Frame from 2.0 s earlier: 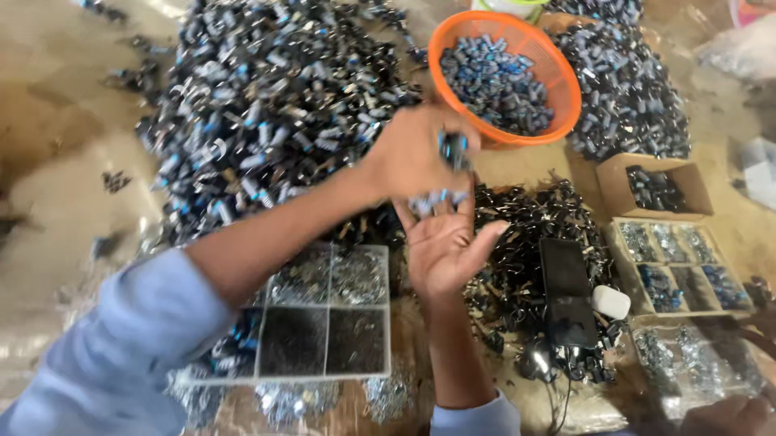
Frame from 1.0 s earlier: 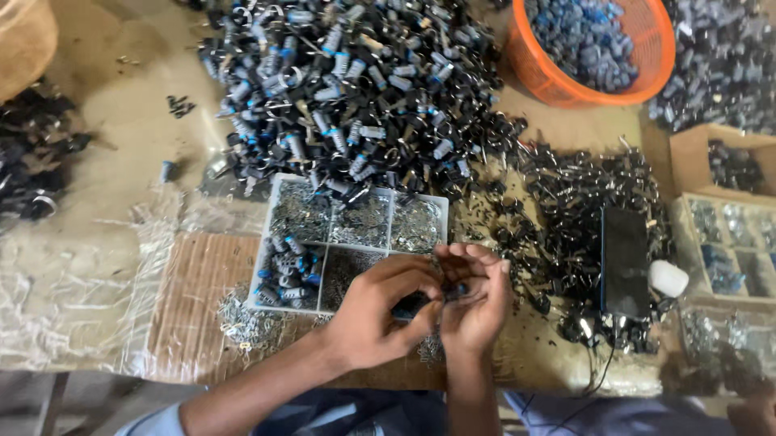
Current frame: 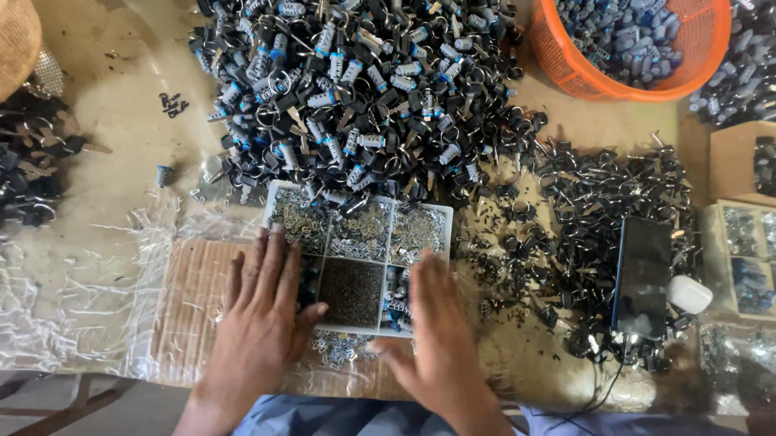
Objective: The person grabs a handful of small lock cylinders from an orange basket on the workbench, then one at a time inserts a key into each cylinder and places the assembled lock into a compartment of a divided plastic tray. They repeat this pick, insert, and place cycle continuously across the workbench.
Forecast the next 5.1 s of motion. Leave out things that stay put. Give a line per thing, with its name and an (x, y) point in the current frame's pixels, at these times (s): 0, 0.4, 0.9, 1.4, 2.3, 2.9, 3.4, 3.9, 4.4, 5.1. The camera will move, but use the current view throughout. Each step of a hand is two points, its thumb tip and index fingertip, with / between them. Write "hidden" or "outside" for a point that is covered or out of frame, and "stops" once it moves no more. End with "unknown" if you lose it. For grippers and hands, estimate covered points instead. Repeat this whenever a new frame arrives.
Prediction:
grey lock cylinder with blue cap: hidden hidden (426, 292) (387, 300) (384, 309) (375, 312) (379, 317) (392, 294) (382, 305) (386, 298)
left hand: (324, 305)/(291, 245) (336, 329)/(301, 253) (327, 345)/(307, 272) (351, 303)/(349, 292) (367, 315)/(364, 304) (366, 321)/(358, 309) (365, 318)/(359, 308) (351, 301)/(358, 286) (367, 304)/(359, 295) (351, 298)/(356, 283)
right hand: (376, 344)/(425, 264) (392, 316)/(412, 275) (431, 304)/(428, 288) (379, 317)/(393, 284) (379, 326)/(392, 301) (379, 326)/(385, 306) (375, 327)/(390, 309) (384, 309)/(397, 278) (380, 317)/(395, 298) (380, 313)/(396, 285)

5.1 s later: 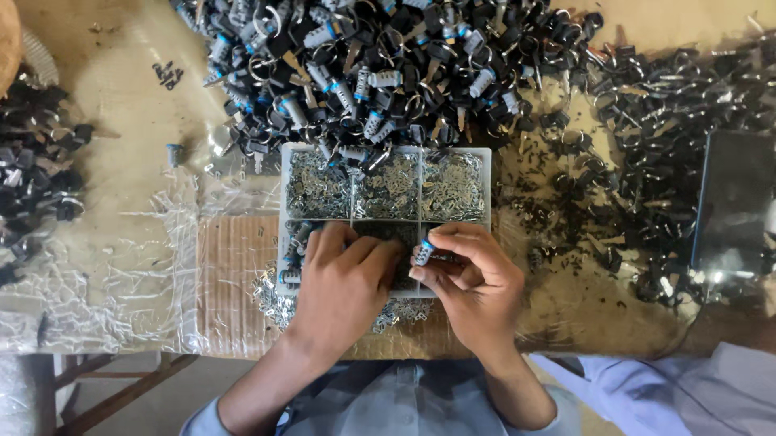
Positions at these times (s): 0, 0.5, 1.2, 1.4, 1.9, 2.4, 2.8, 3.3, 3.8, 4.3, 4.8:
left hand: (385, 257)/(388, 240) (398, 256)/(389, 245) (406, 259)/(391, 249) (411, 265)/(394, 247) (402, 259)/(394, 236) (395, 252)/(393, 237) (393, 259)/(395, 245) (407, 260)/(406, 251) (391, 253)/(393, 239) (406, 259)/(396, 252) (389, 252)/(392, 240)
right hand: (418, 269)/(433, 238) (422, 271)/(435, 247) (419, 274)/(431, 253) (417, 271)/(426, 250) (425, 267)/(438, 240) (421, 266)/(439, 239) (422, 266)/(438, 239) (423, 270)/(440, 257) (422, 263)/(439, 236) (425, 271)/(440, 257) (424, 263)/(442, 234)

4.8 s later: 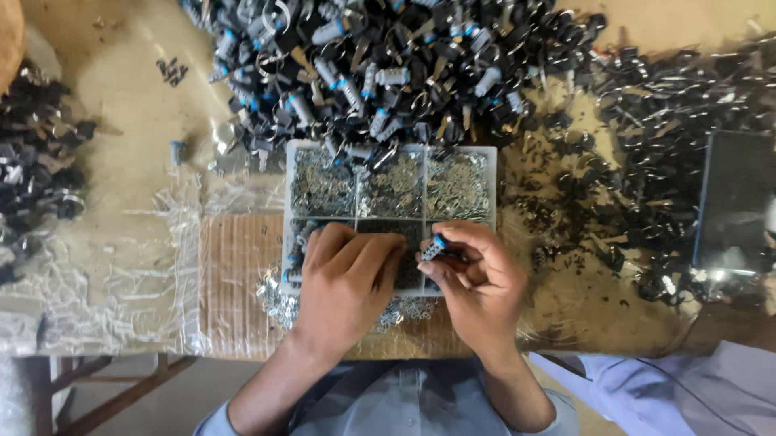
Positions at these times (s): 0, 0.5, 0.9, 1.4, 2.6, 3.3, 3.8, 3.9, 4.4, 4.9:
grey lock cylinder with blue cap: (433, 248) (482, 276) (510, 377) (493, 371) (496, 389) (452, 385) (443, 387) (440, 389) (414, 424) (439, 402)
left hand: (393, 252)/(396, 239) (379, 275)/(380, 262) (591, 185)/(594, 177) (446, 323)/(471, 285) (402, 372)/(408, 347) (384, 376)/(397, 344) (385, 380)/(393, 365) (392, 388)/(392, 383) (416, 423)/(407, 405) (385, 395)/(395, 375)
right hand: (427, 263)/(446, 234) (468, 292)/(498, 262) (501, 394)/(524, 369) (485, 391)/(506, 363) (479, 412)/(508, 380) (444, 408)/(460, 367) (435, 410)/(452, 366) (432, 412)/(446, 371) outside/(420, 415) (429, 423)/(442, 381)

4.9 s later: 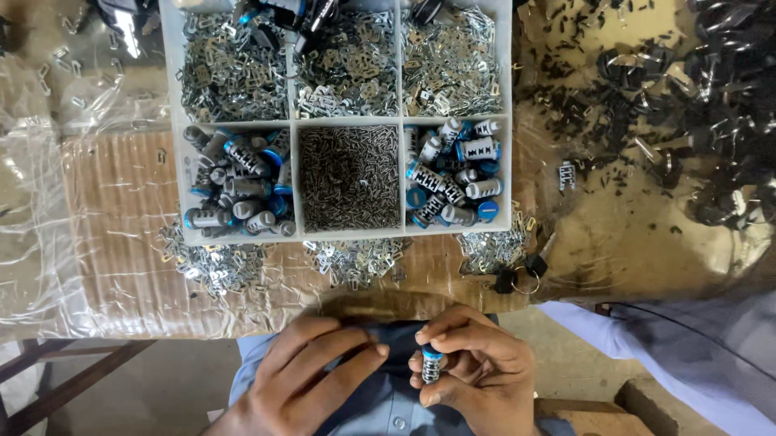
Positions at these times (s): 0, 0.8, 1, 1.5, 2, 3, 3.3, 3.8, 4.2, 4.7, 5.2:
grey lock cylinder with blue cap: (430, 365) (405, 368) (428, 361) (439, 361) (468, 358) (426, 353) (388, 376) (418, 350) (422, 347) (409, 352) (444, 362)
left hand: (362, 363)/(371, 338) (392, 393)/(402, 378) (403, 357)/(407, 327) (416, 374)/(412, 369) (427, 350)/(447, 322) (397, 386)/(397, 368) (357, 370)/(349, 343) (319, 353)/(325, 331) (396, 369)/(400, 361) (382, 385)/(397, 375) (380, 337)/(390, 309)
right hand: (418, 391)/(433, 340) (410, 396)/(411, 365) (422, 382)/(430, 342) (430, 391)/(445, 336) (456, 377)/(472, 337) (420, 376)/(431, 332) (387, 400)/(390, 356) (410, 377)/(422, 325) (413, 380)/(428, 328) (406, 385)/(415, 338) (433, 380)/(446, 336)

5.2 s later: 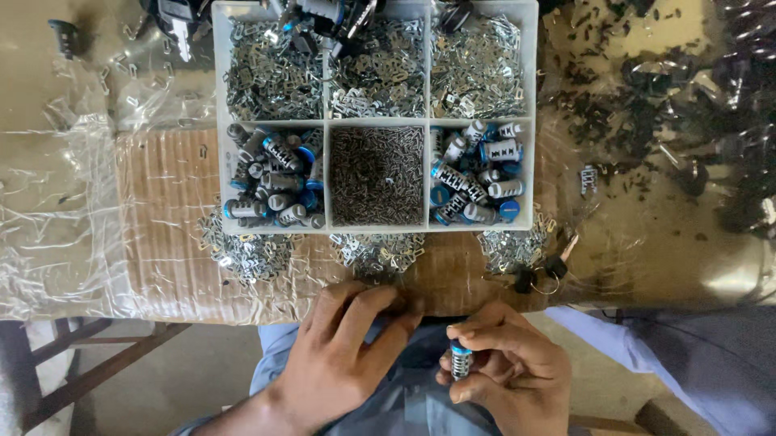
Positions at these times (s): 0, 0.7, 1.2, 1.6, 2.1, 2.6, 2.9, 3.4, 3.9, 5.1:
grey lock cylinder with blue cap: (461, 361) (439, 351) (460, 358) (431, 372) (591, 320) (436, 341) hidden hidden hidden hidden
pair of black-headed keys on a ring: (541, 274) (541, 274) (541, 274) (541, 274) (547, 274) (349, 328) hidden hidden hidden hidden
grey lock cylinder with blue cap: hidden hidden hidden hidden hidden hidden hidden (493, 129) (430, 156) (428, 187)
left hand: (400, 332)/(411, 305) (420, 375)/(428, 364) (456, 368)/(452, 364) (442, 392)/(441, 340) (515, 309)/(530, 274) (388, 347)/(368, 317) outside/(360, 421) (377, 156)/(370, 153) (410, 187)/(389, 178) (404, 185)/(382, 177)
right hand: (449, 378)/(464, 335) (431, 380)/(446, 337) (447, 401)/(473, 356) (432, 397)/(440, 356) (571, 328)/(595, 322) (430, 357)/(446, 336) (453, 393)/(449, 339) (508, 138)/(491, 94) (454, 162)/(444, 122) (433, 203)/(437, 167)

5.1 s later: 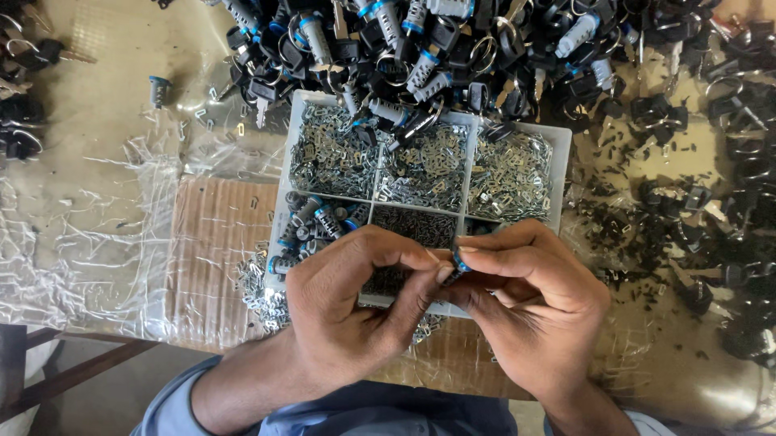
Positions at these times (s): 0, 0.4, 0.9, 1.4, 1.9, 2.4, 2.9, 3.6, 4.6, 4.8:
grey lock cylinder with blue cap: (455, 268) (457, 264) (454, 262) (474, 242) (458, 265) (454, 270) (455, 274) (463, 252) (520, 414) (522, 406)
pair of black-headed keys on a ring: hidden hidden hidden hidden hidden hidden hidden hidden outside (604, 300)
left hand: (436, 268)/(419, 259) (425, 264)/(412, 260) (438, 269)/(414, 260) (435, 255)/(427, 242) (434, 274)/(429, 259) (434, 283)/(420, 271) (434, 275)/(418, 266) (425, 257)/(428, 240) outside (586, 327)/(616, 303)
right hand: (457, 281)/(467, 253) (458, 278)/(470, 244) (455, 278)/(468, 250) (463, 266)/(487, 215) (455, 280)/(469, 249) (451, 282)/(465, 257) (451, 281)/(474, 265) (453, 270)/(478, 237) outside/(536, 407) (507, 426)/(537, 394)

